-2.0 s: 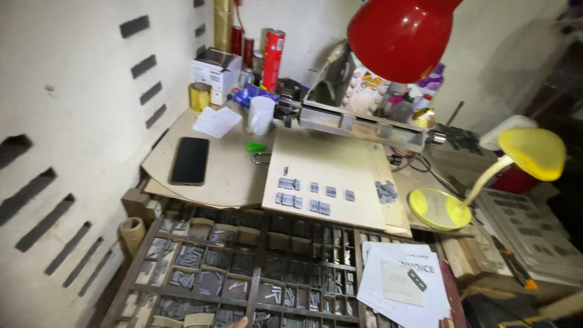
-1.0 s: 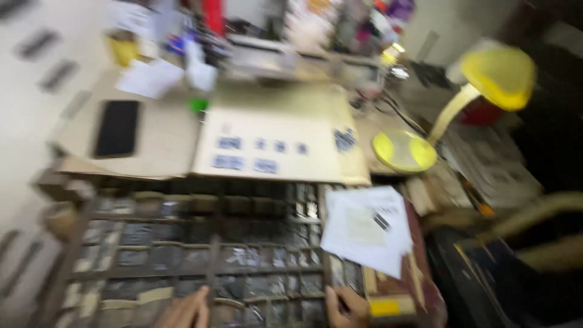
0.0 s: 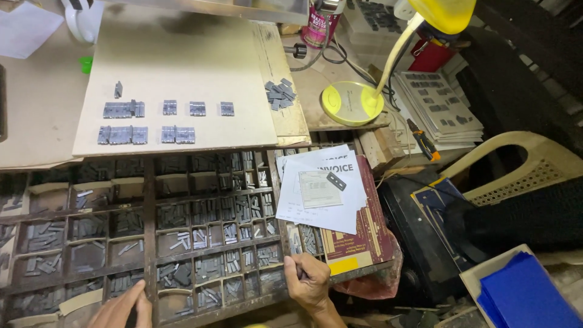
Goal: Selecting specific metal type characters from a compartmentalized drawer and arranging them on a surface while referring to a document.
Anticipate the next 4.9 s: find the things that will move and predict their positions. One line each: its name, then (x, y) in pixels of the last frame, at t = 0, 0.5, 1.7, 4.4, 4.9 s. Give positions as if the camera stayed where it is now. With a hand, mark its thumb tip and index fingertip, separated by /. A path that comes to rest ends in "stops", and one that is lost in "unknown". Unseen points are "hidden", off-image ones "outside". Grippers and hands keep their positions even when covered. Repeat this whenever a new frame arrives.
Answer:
left hand: (147, 297)/(145, 277) (146, 305)/(144, 279) (147, 293)/(139, 281) outside outside
right hand: (288, 260)/(292, 276) (286, 260)/(291, 276) (305, 260)/(302, 271) unknown

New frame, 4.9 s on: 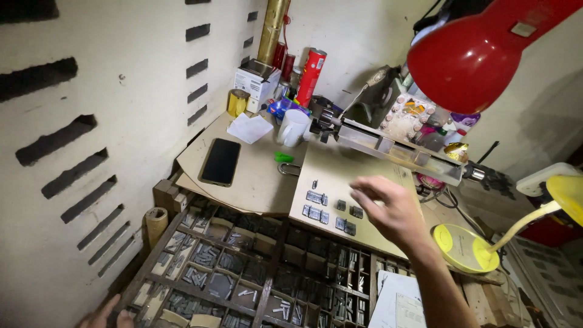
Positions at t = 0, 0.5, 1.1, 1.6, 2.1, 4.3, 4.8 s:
small cluster of metal type: (314, 184) (314, 181) (283, 274) outside hidden hidden hidden
left hand: (124, 307)/(117, 295) (126, 304)/(120, 295) (153, 313)/(141, 295) outside outside/(210, 321) unknown
right hand: (353, 196)/(349, 187) (313, 188)/(309, 176) (290, 227)/(286, 210) outside/(253, 324) (233, 286)/(238, 271) outside outside/(444, 317)

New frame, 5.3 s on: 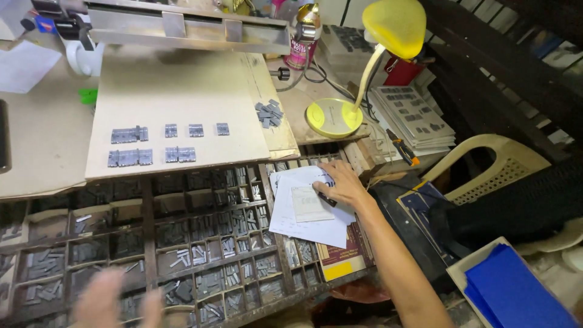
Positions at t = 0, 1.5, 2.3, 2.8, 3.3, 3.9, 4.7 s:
stack of white invoice papers: (310, 203) (309, 197) (331, 223) (318, 198) (311, 197) (320, 210) (345, 233)
dark metal bar with three holes: (326, 198) (324, 196) (343, 234) (328, 200) (317, 205) (316, 223) (347, 257)
maroon and yellow booklet: (339, 246) (339, 246) (339, 246) (339, 246) (339, 246) (344, 246) (338, 215)
left hand: (160, 289)/(123, 264) (317, 230)/(308, 215) (270, 264)/(268, 248) (299, 237)/(299, 217) (300, 238)/(298, 222) (303, 248)/(301, 225) (330, 251)/(315, 222)
right hand: (315, 184)/(317, 163) (321, 199)/(335, 178) (347, 234)/(353, 226) (332, 199)/(339, 193) (320, 201)/(338, 181) (328, 222)/(333, 212) (365, 243)/(373, 231)

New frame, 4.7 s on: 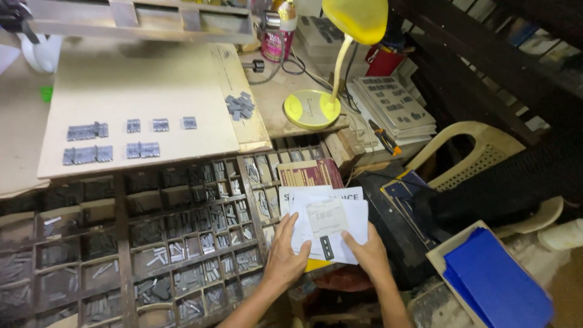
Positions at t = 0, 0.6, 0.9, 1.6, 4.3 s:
stack of white invoice papers: (324, 223) (324, 222) (323, 221) (324, 223) (307, 189)
dark metal bar with three holes: (327, 247) (327, 249) (345, 237) (338, 224) (312, 195)
maroon and yellow booklet: (312, 205) (312, 189) (312, 189) (312, 189) (304, 168)
dark wooden type drawer with cardboard dividers: (129, 253) (129, 253) (129, 253) (129, 253) (132, 228)
left hand: (308, 242)/(294, 214) (314, 259)/(308, 246) (316, 253)/(313, 233) (309, 284)/(305, 244) (78, 266)/(79, 251)
right hand: (343, 232)/(353, 220) (328, 257)/(336, 241) (341, 245)/(339, 237) (356, 235)/(359, 231) (313, 205)/(317, 195)

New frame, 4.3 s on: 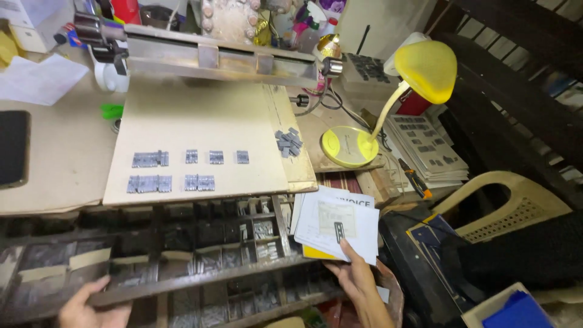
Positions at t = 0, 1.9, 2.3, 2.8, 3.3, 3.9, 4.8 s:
stack of white invoice papers: (335, 224) (333, 250) (330, 284) (325, 259) stops
dark metal bar with three holes: (340, 231) (338, 264) (336, 298) (331, 270) (328, 276) (328, 276) (325, 285)
maroon and yellow booklet: (335, 202) (324, 226) (319, 249) (315, 239) (309, 227) stops
dark wooden type drawer with cardboard dividers: (164, 244) (169, 197) stops
light wooden type drawer: (196, 305) hidden (166, 289) (166, 286) (166, 286) (171, 268) (164, 275)
right hand: (342, 243)/(345, 232) (344, 279)/(344, 266) (342, 311)/(343, 297) (337, 283)/(335, 275) (380, 283)/(375, 278) (369, 276)/(367, 276) (324, 289)/(331, 276)

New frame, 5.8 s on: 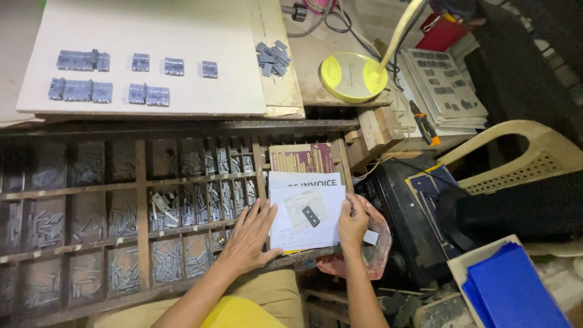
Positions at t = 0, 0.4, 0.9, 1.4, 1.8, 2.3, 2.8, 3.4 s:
stack of white invoice papers: (307, 212) (307, 210) (307, 207) (318, 203) stops
dark metal bar with three holes: (311, 216) (310, 215) (308, 219) (318, 218) (322, 211) (339, 195) (346, 201) (347, 204)
left hand: (282, 252)/(275, 205) (279, 243)/(275, 216) (280, 241)/(279, 215) (291, 235)/(290, 219) (289, 238)/(289, 220) (284, 230)/(287, 213) (286, 232)/(286, 218) (311, 219)/(306, 193)
right hand: (348, 203)/(345, 197) (325, 206)/(334, 199) (319, 207)/(330, 200) (342, 209)/(349, 201) (321, 217)/(326, 212) (336, 206)/(343, 202) (345, 199)/(347, 191) (343, 210)/(348, 201)

